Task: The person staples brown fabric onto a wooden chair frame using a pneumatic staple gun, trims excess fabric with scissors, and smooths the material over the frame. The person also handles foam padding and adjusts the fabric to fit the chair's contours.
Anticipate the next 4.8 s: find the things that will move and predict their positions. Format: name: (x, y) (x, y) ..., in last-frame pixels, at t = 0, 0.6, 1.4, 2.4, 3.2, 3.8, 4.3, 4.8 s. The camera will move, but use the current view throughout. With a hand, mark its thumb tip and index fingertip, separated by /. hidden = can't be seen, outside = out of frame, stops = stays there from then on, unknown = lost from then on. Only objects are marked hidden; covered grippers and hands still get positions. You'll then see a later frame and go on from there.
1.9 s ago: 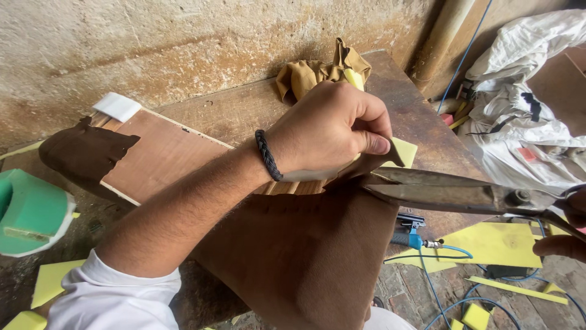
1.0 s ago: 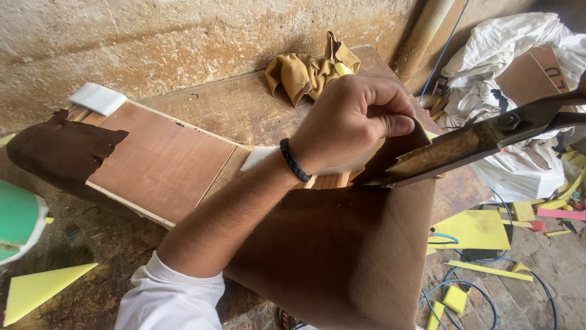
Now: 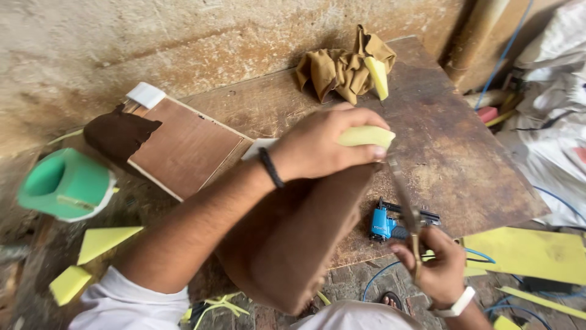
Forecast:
large metal scissors: (409, 220) (377, 203) (363, 210) (450, 204) (504, 183) (508, 161) (499, 164) (417, 163)
wooden chair side frame with foam and brown fabric: (245, 183) (294, 206) (240, 200) (297, 170) (297, 170) (297, 170) (297, 170) (270, 151)
left hand: (379, 157)/(384, 133) (387, 165)/(378, 155) (349, 143)/(348, 141) (403, 131)/(390, 134) (416, 131)/(410, 141) (431, 121)/(421, 129) (403, 69)/(400, 78) (317, 164)/(311, 115)
right hand: (392, 246)/(408, 245) (355, 223)/(379, 222) (351, 228)/(378, 247) (433, 228)/(475, 249) (506, 219)/(539, 218) (523, 203)/(552, 189) (514, 207)/(534, 200) (414, 183)/(426, 193)

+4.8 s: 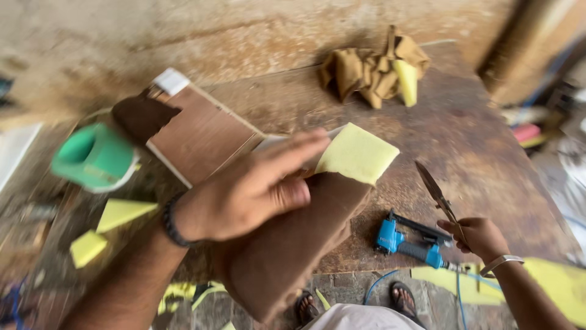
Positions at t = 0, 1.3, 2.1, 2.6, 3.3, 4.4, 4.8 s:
large metal scissors: (443, 204) (357, 160) stops
wooden chair side frame with foam and brown fabric: (256, 174) (132, 205) (82, 251) (43, 278) (111, 236) (111, 240) (140, 215)
blue pneumatic staple gun: (409, 240) (348, 213) (351, 225) (348, 206) (345, 184) stops
left hand: (298, 192)/(313, 145) (151, 232)/(133, 211) outside/(11, 314) (33, 315)/(2, 304) outside outside outside
right hand: (440, 223)/(452, 236) (355, 222)/(352, 205) (343, 227)/(340, 218) (161, 243)/(136, 221) outside/(51, 313) (204, 263)/(174, 224) (231, 163)/(225, 138)

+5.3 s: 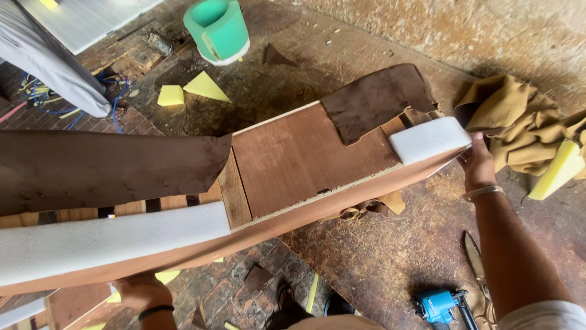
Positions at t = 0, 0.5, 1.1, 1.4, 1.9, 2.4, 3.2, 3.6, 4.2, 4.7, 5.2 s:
wooden chair side frame with foam and brown fabric: (252, 183) (278, 173) (288, 209) (269, 200) (269, 200) hidden hidden hidden hidden hidden hidden
left hand: (107, 281)/(116, 260) (82, 133)/(99, 125) (212, 76)/(203, 78) (222, 156)/(229, 136) (127, 240)/(144, 215) outside outside outside outside outside outside
right hand: (479, 134)/(462, 135) (526, 135)/(522, 150) (459, 310)/(472, 327) (332, 272)/(371, 260) (11, 287)/(65, 212) outside outside outside outside outside outside

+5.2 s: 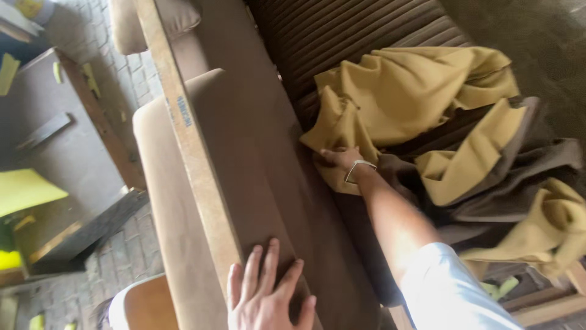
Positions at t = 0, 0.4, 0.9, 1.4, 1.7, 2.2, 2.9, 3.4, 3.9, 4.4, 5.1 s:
brown fabric cover with tan backing: (343, 142) (335, 254) outside outside outside (223, 273) (270, 203) (270, 203) (270, 203) (270, 203) hidden
long brown fabric cover with tan backing: (499, 183) (499, 183) (499, 183) (499, 183) (499, 183) (499, 183) (453, 306) outside (579, 318) outside hidden
left hand: (314, 287)/(298, 247) (298, 290)/(293, 256) outside outside (187, 250)/(199, 260) (249, 237)/(227, 203) (244, 271)/(215, 236) (436, 295)/(454, 268) (448, 249)/(447, 234) outside outside
right hand: (324, 153)/(336, 149) (409, 246)/(390, 240) outside/(488, 314) outside/(460, 299) (484, 311)/(466, 267) (343, 284)/(346, 279) (379, 297)/(392, 278) outside (545, 308)/(566, 284) (388, 300)/(360, 275) outside

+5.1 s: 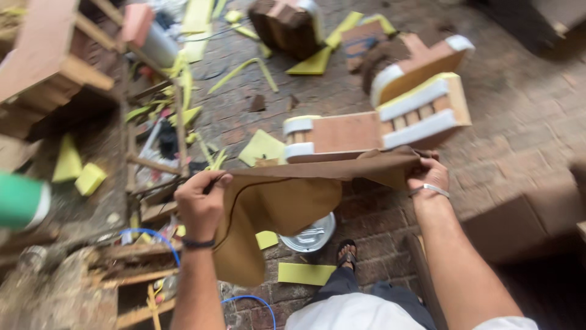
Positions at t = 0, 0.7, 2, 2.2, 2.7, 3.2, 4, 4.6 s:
long brown fabric cover with tan backing: (293, 188) (248, 158) (285, 148) (257, 131) (283, 139) (273, 132) outside outside
left hand: (225, 176)/(221, 176) (174, 179)/(177, 178) (219, 184)/(228, 176) (192, 184)/(192, 177) (212, 192)/(223, 172) (229, 177)/(230, 168) (202, 159)/(201, 155) (150, 75)/(151, 73)
right hand: (423, 158)/(429, 147) (401, 147)/(396, 144) (454, 197)/(462, 203) (473, 191)/(466, 184) (529, 161)/(514, 142) (467, 132)/(459, 129) (423, 98)/(416, 96) (309, 23)/(311, 20)

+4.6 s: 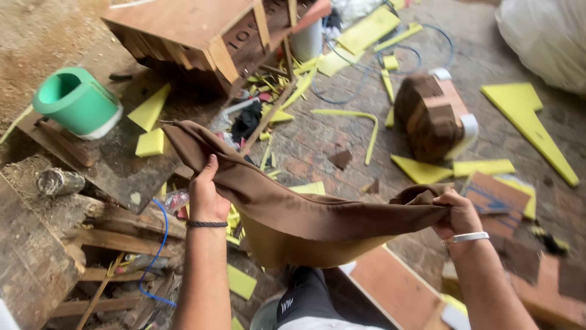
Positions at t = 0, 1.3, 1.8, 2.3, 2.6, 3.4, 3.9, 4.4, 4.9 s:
long brown fabric cover with tan backing: (311, 215) outside outside outside outside outside outside outside outside
left hand: (211, 155)/(219, 144) outside (112, 51)/(99, 56) (131, 38)/(118, 53) (164, 6)/(154, 10) (119, 2)/(113, 10) outside/(141, 5) outside outside
right hand: (436, 196)/(443, 194) outside outside outside outside outside outside outside outside

